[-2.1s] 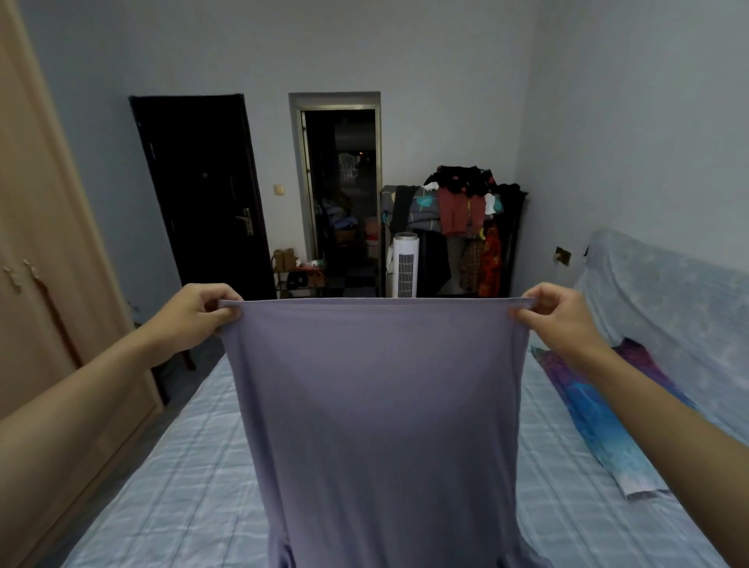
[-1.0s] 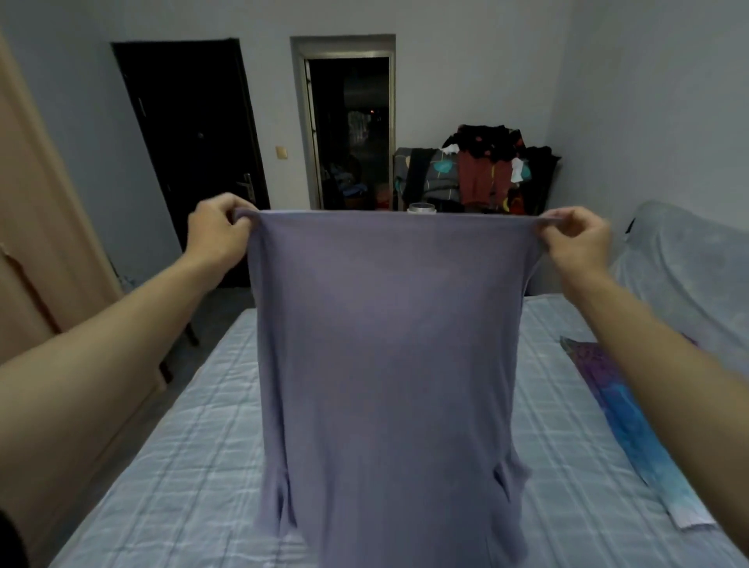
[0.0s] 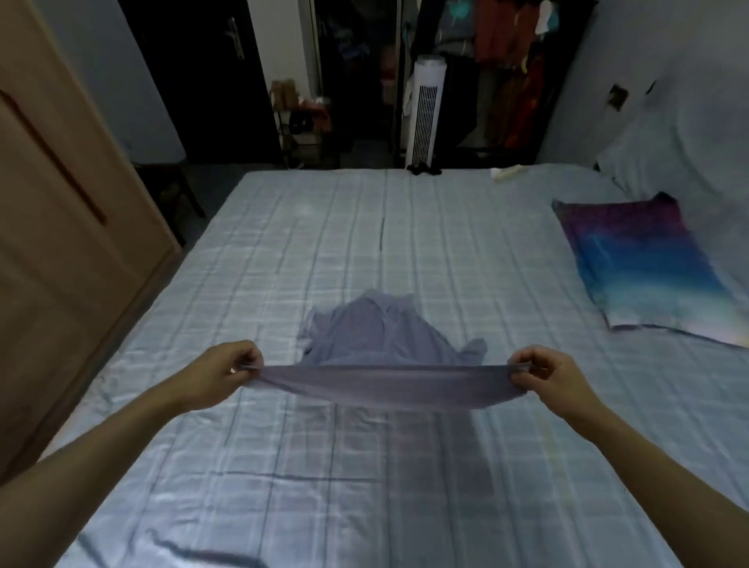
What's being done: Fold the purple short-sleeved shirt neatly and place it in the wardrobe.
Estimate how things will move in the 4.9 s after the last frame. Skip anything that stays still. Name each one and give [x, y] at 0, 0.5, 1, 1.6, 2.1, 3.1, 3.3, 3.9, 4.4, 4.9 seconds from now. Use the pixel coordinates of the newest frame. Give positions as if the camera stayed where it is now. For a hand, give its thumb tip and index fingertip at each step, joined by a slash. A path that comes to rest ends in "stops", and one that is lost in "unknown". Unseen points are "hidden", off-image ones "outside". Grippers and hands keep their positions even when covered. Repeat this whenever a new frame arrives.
purple short-sleeved polo shirt: [386, 357] [379, 429] [389, 431] [394, 422] [396, 413] [392, 414] [387, 416] [396, 425] [384, 449] [384, 449]
left hand: [247, 376]/[253, 377] outside [322, 533]/[317, 520] [311, 546]/[319, 544] outside/[285, 563] outside/[253, 564] outside outside/[294, 542] [313, 447]/[312, 442] [334, 377]/[331, 369]
right hand: [518, 381]/[513, 372] outside [440, 523]/[434, 511] [412, 501]/[410, 494] outside/[420, 550] outside outside outside/[421, 559] [399, 437]/[398, 431] [437, 369]/[430, 362]

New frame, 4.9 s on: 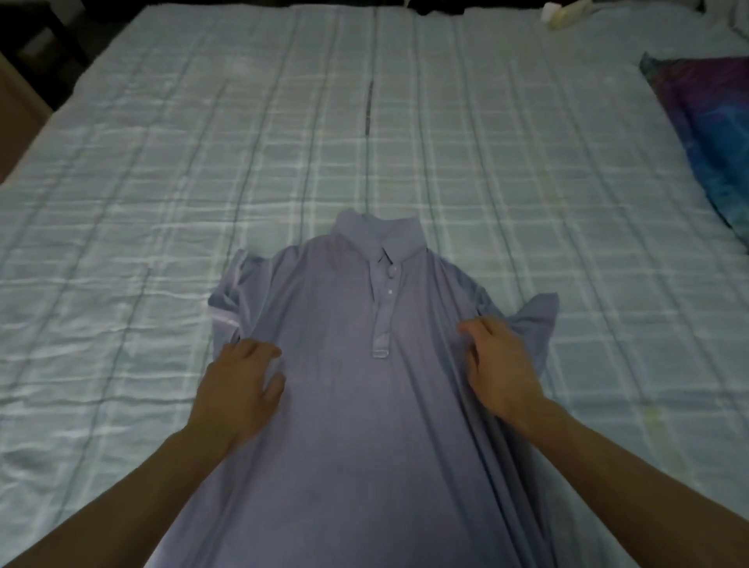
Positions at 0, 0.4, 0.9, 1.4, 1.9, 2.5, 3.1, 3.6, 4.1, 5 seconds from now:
purple short-sleeved polo shirt: [374, 422] [380, 410] [380, 416] [383, 413] [384, 414] [381, 395] [390, 385] [392, 346] [402, 216] outside
left hand: [278, 375]/[273, 357] [242, 286]/[246, 249] [245, 275]/[242, 276] [305, 261]/[294, 238] [350, 244]/[331, 250] [348, 222]/[332, 231] [381, 237]/[394, 228] [369, 144]/[367, 99] unknown
right hand: [478, 354]/[463, 340] [469, 327]/[473, 274] [482, 303]/[497, 308] [432, 272]/[449, 258] [395, 256]/[404, 253] [408, 227]/[421, 236] [378, 209]/[393, 222] [412, 114]/[406, 121] unknown

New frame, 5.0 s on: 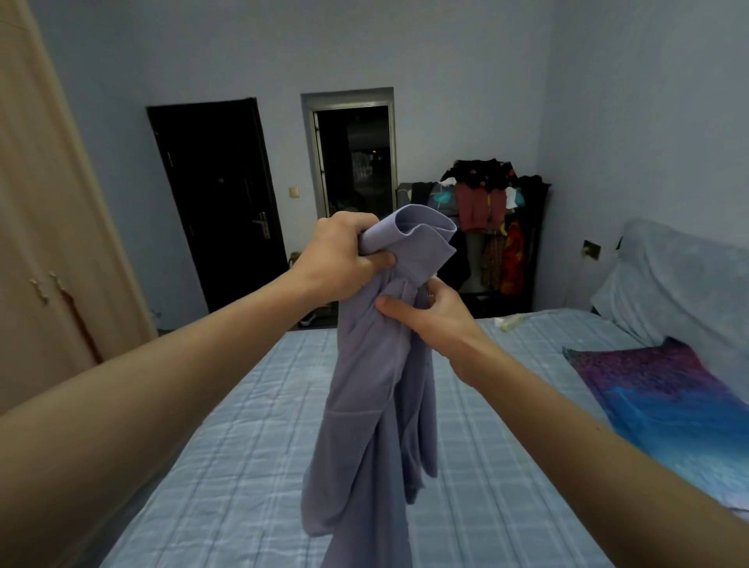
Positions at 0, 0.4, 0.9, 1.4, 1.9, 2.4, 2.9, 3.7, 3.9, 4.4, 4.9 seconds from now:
purple short-sleeved polo shirt: [374, 410] [369, 411] [354, 405] [348, 393] [329, 402] [325, 400] [347, 410] [341, 434] [350, 425] [388, 358] [397, 363]
left hand: [392, 255]/[389, 244] [366, 244]/[365, 227] [348, 250]/[350, 224] [339, 232]/[339, 203] [317, 238]/[318, 210] [278, 257]/[277, 235] [301, 264]/[299, 240] [298, 288]/[295, 270] [302, 299]/[300, 281] [337, 271]/[331, 260] [337, 319]/[335, 289]
right hand: [377, 299]/[395, 282] [380, 324]/[402, 315] [399, 333]/[398, 336] [396, 377]/[397, 356] [359, 382]/[353, 370] [406, 360]/[407, 365] [436, 363]/[441, 373] [450, 439]/[459, 438] [455, 415]/[464, 417] [464, 334]/[459, 334] [504, 359]/[493, 356]

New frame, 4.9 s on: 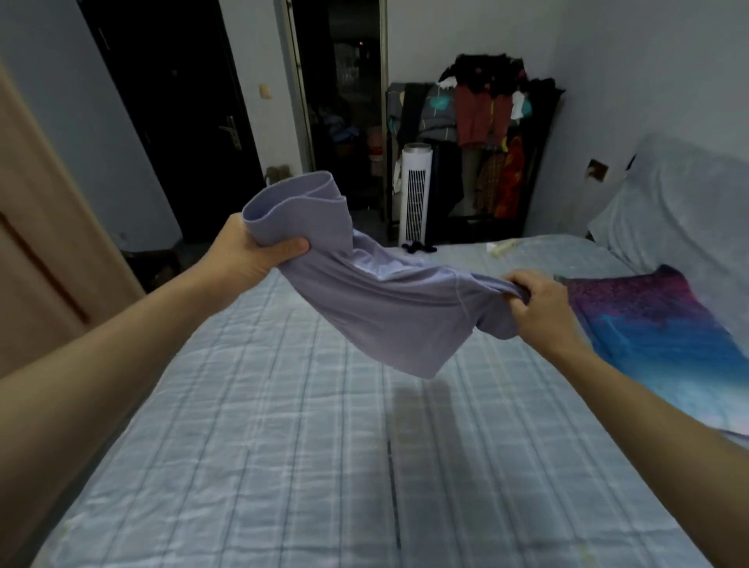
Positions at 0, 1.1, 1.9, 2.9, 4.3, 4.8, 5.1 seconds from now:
purple short-sleeved polo shirt: [386, 299] outside outside outside outside outside outside
left hand: [307, 244]/[304, 202] outside outside outside outside outside outside/[403, 565]
right hand: [513, 294]/[500, 290] outside outside outside outside outside outside

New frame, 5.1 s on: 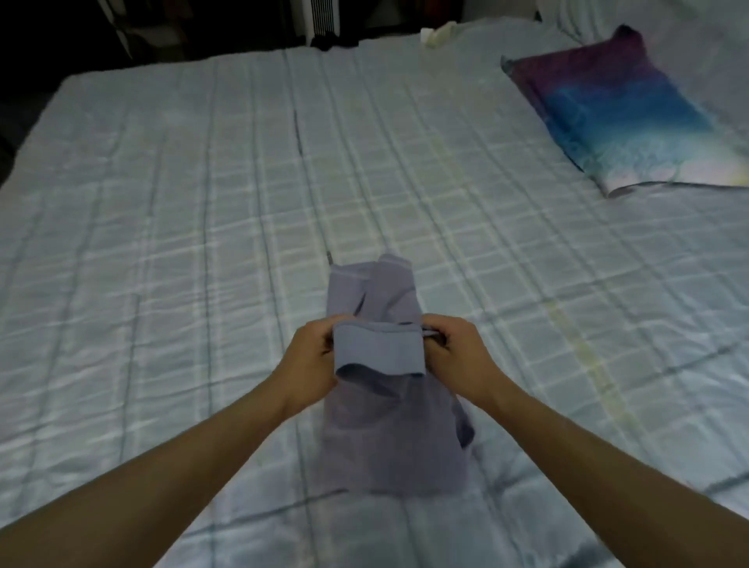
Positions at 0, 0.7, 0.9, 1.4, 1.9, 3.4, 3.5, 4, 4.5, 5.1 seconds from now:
purple short-sleeved polo shirt: [389, 386] [381, 367] [385, 363] [379, 367] [379, 367] [372, 309] [375, 296] [373, 302] [374, 302] [371, 292]
left hand: [347, 354]/[364, 341] [355, 300]/[350, 279] [368, 303]/[361, 276] [364, 315]/[358, 286] [359, 361]/[354, 324] [328, 285]/[323, 298] [323, 262]/[318, 272] [366, 305]/[356, 273] [363, 353]/[366, 301] [334, 321]/[349, 295]
right hand: [423, 339]/[411, 346] [384, 298]/[392, 304] [391, 284]/[394, 287] [362, 332]/[372, 295] [379, 388]/[380, 343] [404, 290]/[404, 276] [405, 271]/[410, 245] [368, 308]/[370, 278] [379, 346]/[379, 292] [406, 319]/[388, 290]

